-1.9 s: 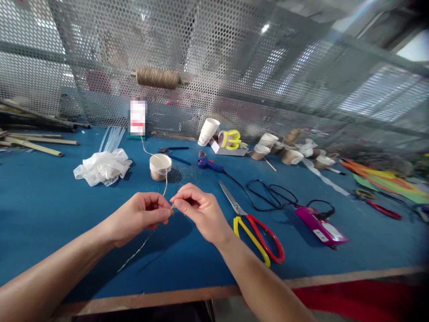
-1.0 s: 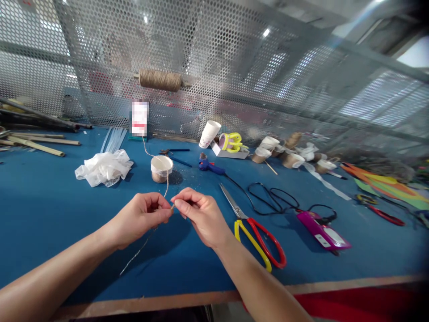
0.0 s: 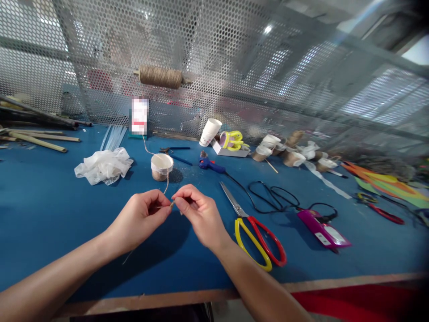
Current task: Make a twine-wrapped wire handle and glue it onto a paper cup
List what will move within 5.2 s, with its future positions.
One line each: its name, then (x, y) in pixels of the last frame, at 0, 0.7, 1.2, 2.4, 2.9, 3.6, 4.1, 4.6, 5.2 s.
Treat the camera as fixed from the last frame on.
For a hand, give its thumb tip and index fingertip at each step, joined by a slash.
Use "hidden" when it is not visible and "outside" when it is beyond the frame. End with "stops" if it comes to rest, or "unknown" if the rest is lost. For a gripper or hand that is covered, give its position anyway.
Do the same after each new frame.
twisted metal wire: (150, 234) (171, 204) (148, 237) (169, 202) (147, 231) (152, 239) (154, 234) stops
left hand: (171, 206)/(167, 213) (170, 206)/(167, 213) (173, 206)/(168, 212) (163, 204)/(166, 210) (173, 204)/(167, 211) (177, 210)/(168, 216) (176, 204)/(167, 211) stops
right hand: (175, 197)/(173, 201) (175, 196)/(173, 201) (177, 196)/(174, 201) (173, 198)/(173, 203) (185, 192)/(171, 191) (192, 188)/(171, 191) (188, 189)/(171, 185) (182, 194)/(171, 191) (186, 189)/(180, 196)

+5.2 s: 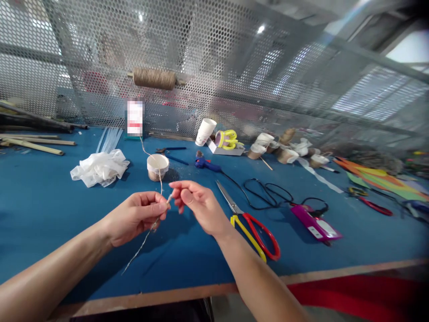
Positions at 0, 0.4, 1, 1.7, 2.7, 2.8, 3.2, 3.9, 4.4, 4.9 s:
twisted metal wire: (149, 232) (151, 237) (151, 243) (158, 219) (171, 220) (171, 220) (174, 230) (179, 231) stops
left hand: (170, 204)/(163, 210) (173, 208)/(166, 213) (172, 210)/(167, 215) (168, 194)/(164, 198) (167, 196)/(161, 199) (167, 196)/(160, 200) (169, 199)/(161, 202) stops
right hand: (181, 187)/(176, 194) (178, 192)/(171, 202) (175, 199)/(169, 200) (161, 203)/(163, 203) (164, 203)/(166, 206) (164, 203)/(167, 207) (166, 209)/(169, 210) (167, 207)/(169, 212) (167, 211)/(169, 216) (169, 208)/(170, 213)

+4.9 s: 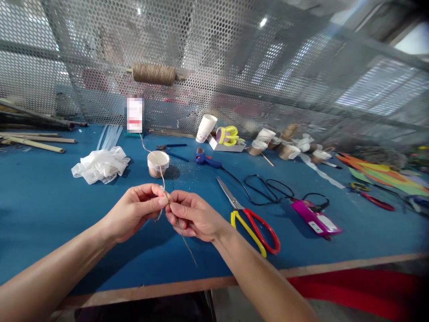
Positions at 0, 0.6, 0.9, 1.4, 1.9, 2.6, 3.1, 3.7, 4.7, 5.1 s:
twisted metal wire: (180, 228) (167, 194) (174, 225) (178, 228) (175, 217) (175, 216) (175, 222) (180, 224) (172, 209) (181, 223)

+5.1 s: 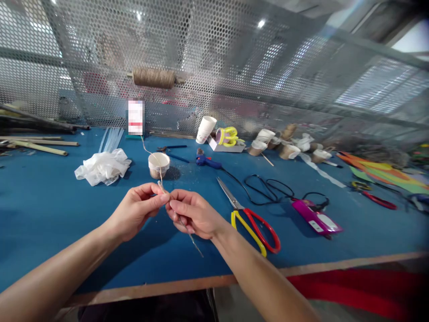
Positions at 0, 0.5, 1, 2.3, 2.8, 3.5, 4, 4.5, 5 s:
twisted metal wire: (181, 222) (166, 205) (162, 192) (161, 191) (171, 212) (174, 214) (173, 213) (163, 193) (168, 202)
left hand: (168, 195)/(162, 199) (162, 185)/(157, 191) (165, 185)/(158, 193) (164, 186)/(158, 192) (166, 190)/(160, 191) (165, 193)/(160, 196) (165, 191)/(160, 194) stops
right hand: (169, 202)/(170, 207) (159, 193)/(161, 198) (159, 194)/(165, 202) (162, 194)/(165, 199) (164, 194)/(170, 198) (163, 202)/(168, 206) (163, 200)/(164, 204) (160, 198)/(167, 199) (163, 194)/(167, 198)

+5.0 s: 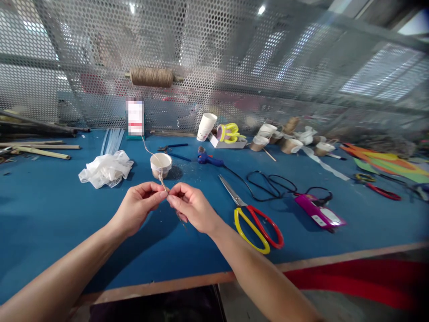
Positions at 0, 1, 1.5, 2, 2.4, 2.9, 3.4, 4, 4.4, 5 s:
twisted metal wire: (172, 204) (174, 210) (171, 211) (165, 192) (173, 210) (175, 213) (172, 207) (172, 209) (176, 213) (178, 217)
right hand: (167, 196)/(171, 199) (165, 197)/(169, 201) (165, 199)/(169, 205) (167, 197)/(169, 201) (165, 197)/(169, 200) (168, 201)/(170, 205) (164, 195)/(168, 198) (164, 202)/(170, 203) (166, 205)/(170, 208) (169, 202)/(170, 207)

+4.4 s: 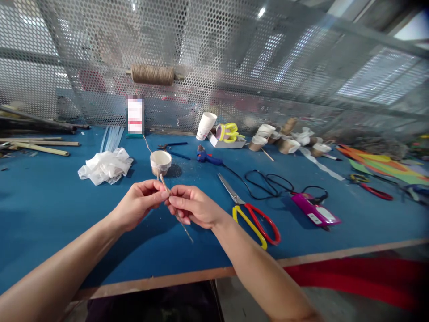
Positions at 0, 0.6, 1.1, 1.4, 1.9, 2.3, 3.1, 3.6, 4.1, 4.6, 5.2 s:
twisted metal wire: (176, 208) (178, 212) (172, 203) (174, 228) (159, 237) (158, 228) (163, 210) (169, 214) (169, 213) (171, 215) (170, 221)
left hand: (170, 192)/(166, 194) (169, 192)/(163, 195) (168, 189)/(162, 193) (174, 208)/(168, 212) (172, 208)/(171, 211) (174, 202)/(167, 210) (170, 192)/(165, 198) (176, 197)/(170, 202) (175, 199)/(169, 204) (175, 198)/(168, 205) (173, 201)/(167, 206)
right hand: (166, 201)/(170, 204) (170, 197)/(170, 203) (167, 195)/(169, 198) (171, 191)/(164, 186) (173, 193)/(176, 198) (170, 191)/(175, 196) (164, 181)/(171, 187) (167, 185)/(171, 190) (162, 189)/(172, 194) (163, 190)/(170, 194) (167, 189)/(169, 198)

